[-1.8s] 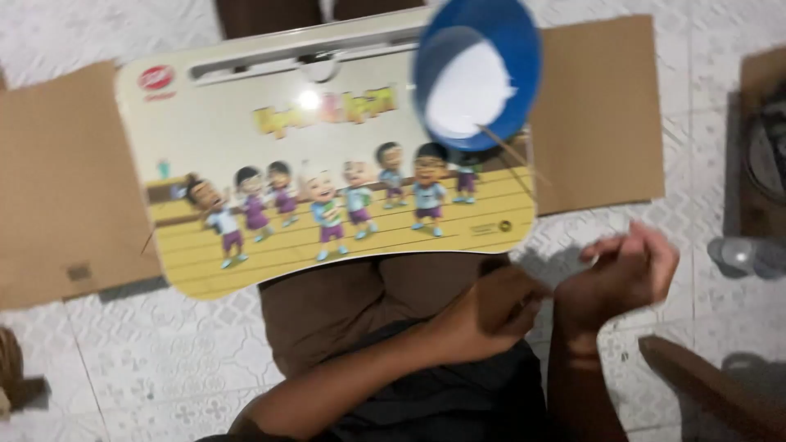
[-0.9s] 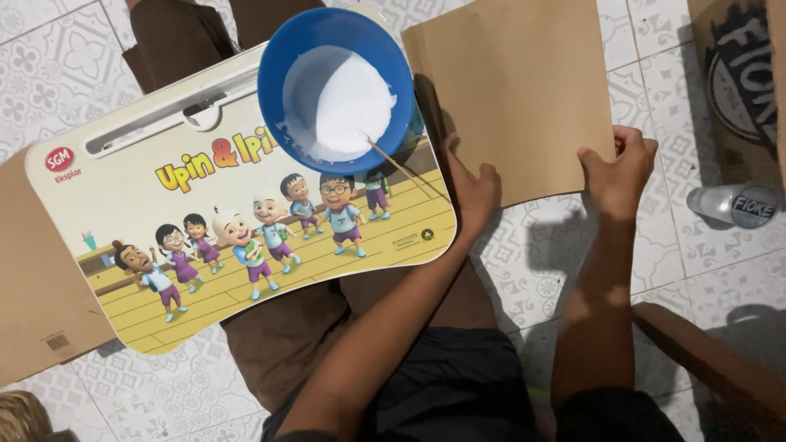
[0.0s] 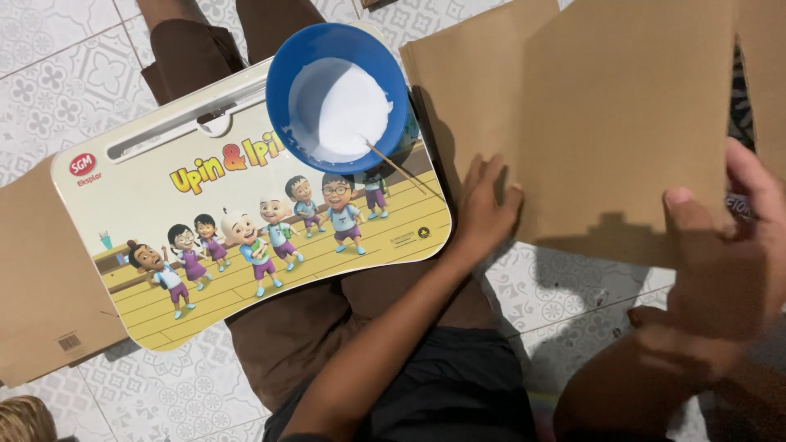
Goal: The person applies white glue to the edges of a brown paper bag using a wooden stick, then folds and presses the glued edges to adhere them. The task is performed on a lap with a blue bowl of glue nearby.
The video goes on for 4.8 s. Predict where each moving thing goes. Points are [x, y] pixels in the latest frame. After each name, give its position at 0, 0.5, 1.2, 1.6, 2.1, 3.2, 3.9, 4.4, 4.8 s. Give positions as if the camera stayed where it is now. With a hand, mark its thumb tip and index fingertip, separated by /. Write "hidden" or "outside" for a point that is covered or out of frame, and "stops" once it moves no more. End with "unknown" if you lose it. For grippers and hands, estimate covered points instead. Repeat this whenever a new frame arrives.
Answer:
brown paper bag: [624, 129] [540, 138] [432, 227] [293, 257] [185, 249] [170, 245] [206, 166] [203, 174] [211, 169]
left hand: [516, 191]/[499, 160] [553, 181]/[552, 148] [337, 324]/[367, 257] [101, 328]/[157, 296] [160, 374]/[132, 319] [121, 339]/[80, 289] [155, 220]/[90, 194] [221, 289]/[186, 264] [252, 292]/[213, 258]
right hand: [686, 191]/[734, 148] [528, 273]/[530, 229] [672, 205]/[639, 123] [432, 223]/[426, 148] [354, 324]/[342, 254] [376, 268]/[380, 235] [370, 239]/[387, 204] [352, 255]/[338, 213] [362, 252]/[361, 236]

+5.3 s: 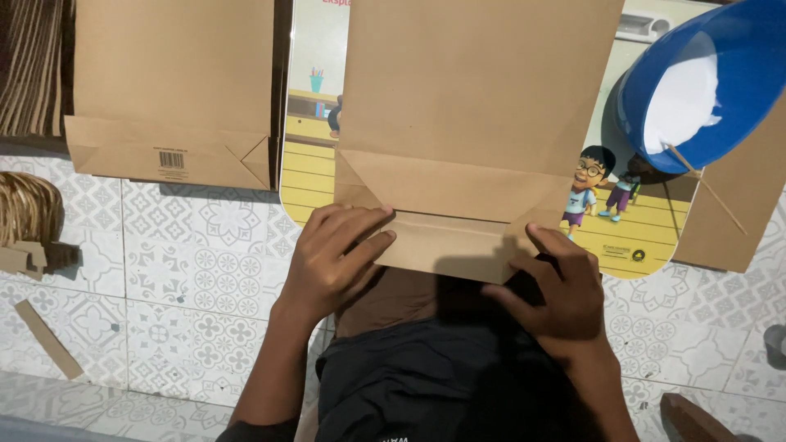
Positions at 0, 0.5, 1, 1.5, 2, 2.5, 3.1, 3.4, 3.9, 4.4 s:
wooden glue stick: [707, 189] [707, 189] [707, 189] [707, 189] [707, 189] [707, 189] [693, 187] [694, 191] [719, 175] [758, 164]
left hand: [396, 246]/[394, 238] [404, 249]/[399, 233] [407, 242]/[400, 231] [419, 242]/[419, 206] [472, 206]/[486, 132] [498, 201]/[526, 150] [490, 196]/[519, 151] [482, 198]/[522, 159] stops
right hand: [488, 277]/[515, 259] [503, 234]/[510, 230] [506, 223]/[524, 178] [490, 196]/[522, 150] [491, 219]/[528, 169] [501, 235]/[515, 191] [695, 228]/[765, 202] [729, 219]/[746, 212] [737, 182]/[781, 176] outside

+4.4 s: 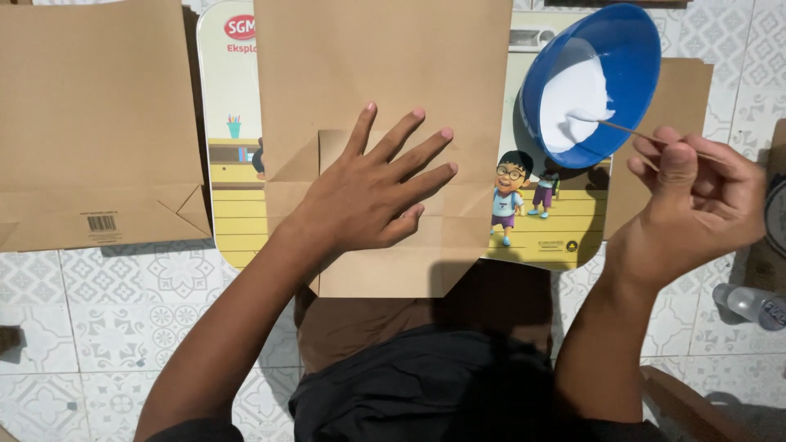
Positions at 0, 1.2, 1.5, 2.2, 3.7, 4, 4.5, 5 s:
wooden glue stick: [651, 138] [631, 144] [643, 140] [629, 146] [610, 201] [538, 209] [525, 212] [517, 207]
right hand: [680, 138]/[700, 143] [628, 129]/[667, 132] [662, 128]/[686, 136] [627, 134]/[664, 136] [611, 200]/[633, 196] [519, 199]/[536, 198] [505, 202]/[520, 201] [495, 196]/[509, 196]

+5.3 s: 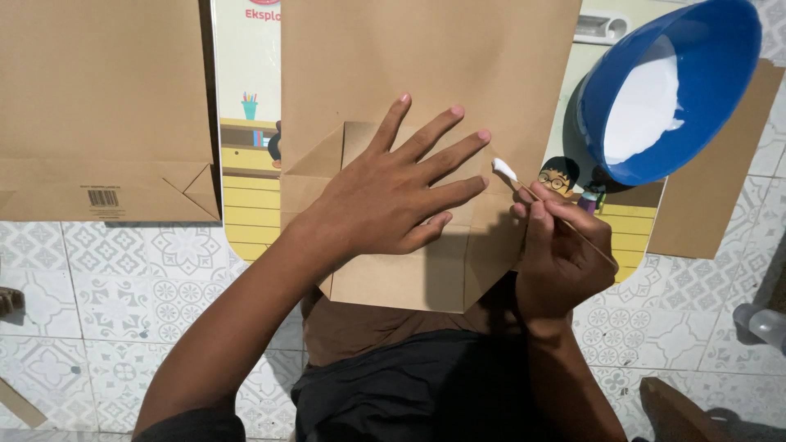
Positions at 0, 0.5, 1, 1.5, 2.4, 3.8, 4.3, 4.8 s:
wooden glue stick: [558, 215] [559, 216] [564, 221] [566, 223] [562, 225] [569, 230] [570, 233] [605, 252]
right hand: [537, 203]/[552, 204] [542, 205]/[555, 206] [546, 211]/[564, 212] [547, 212]/[565, 213] [543, 214]/[563, 213] [554, 221]/[577, 218] [555, 225]/[577, 220] [601, 255]/[607, 245]

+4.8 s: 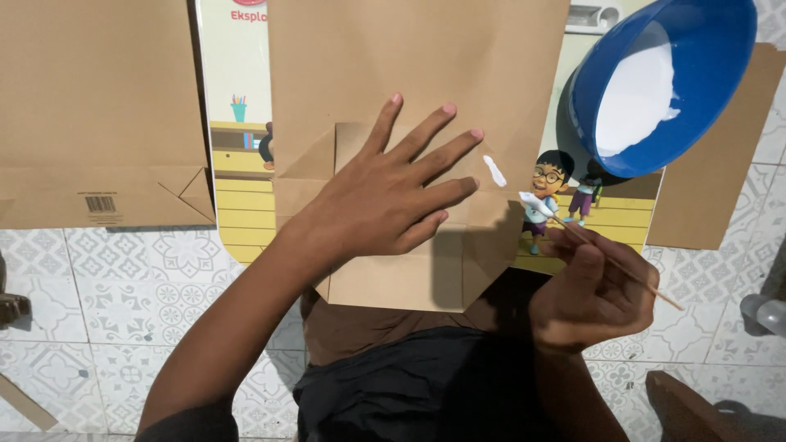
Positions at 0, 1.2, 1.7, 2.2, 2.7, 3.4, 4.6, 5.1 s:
wooden glue stick: [601, 250] [402, 165] [392, 182] [385, 194] [377, 191] [384, 186] [383, 190] [385, 184]
left hand: [443, 213]/[461, 184] [318, 212]/[298, 180] stops
right hand: [597, 253]/[603, 243] [381, 169]/[395, 156] [366, 184]/[377, 173] [358, 193]/[366, 183] [353, 192]/[359, 181] [360, 184]/[368, 174] [362, 190]/[368, 179] [363, 184]/[372, 174]

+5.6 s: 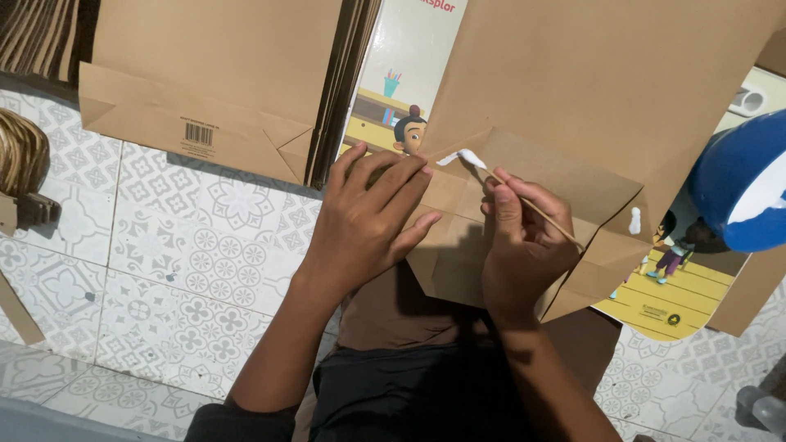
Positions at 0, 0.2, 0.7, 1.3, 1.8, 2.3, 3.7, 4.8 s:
wooden glue stick: [523, 199] [516, 198] [525, 197] [517, 195] [502, 201] [510, 198] outside [759, 249]
left hand: [434, 209]/[426, 169] [434, 209]/[425, 168] [432, 209]/[425, 168] [433, 211]/[425, 169] [433, 211]/[426, 169] [432, 208]/[423, 169] [439, 205]/[434, 162] [444, 199]/[440, 160]
right hand: [500, 190]/[514, 181] [495, 190]/[504, 181] [505, 186]/[515, 176] [498, 188]/[509, 181] [479, 196]/[486, 187] [490, 193]/[499, 183] outside outside

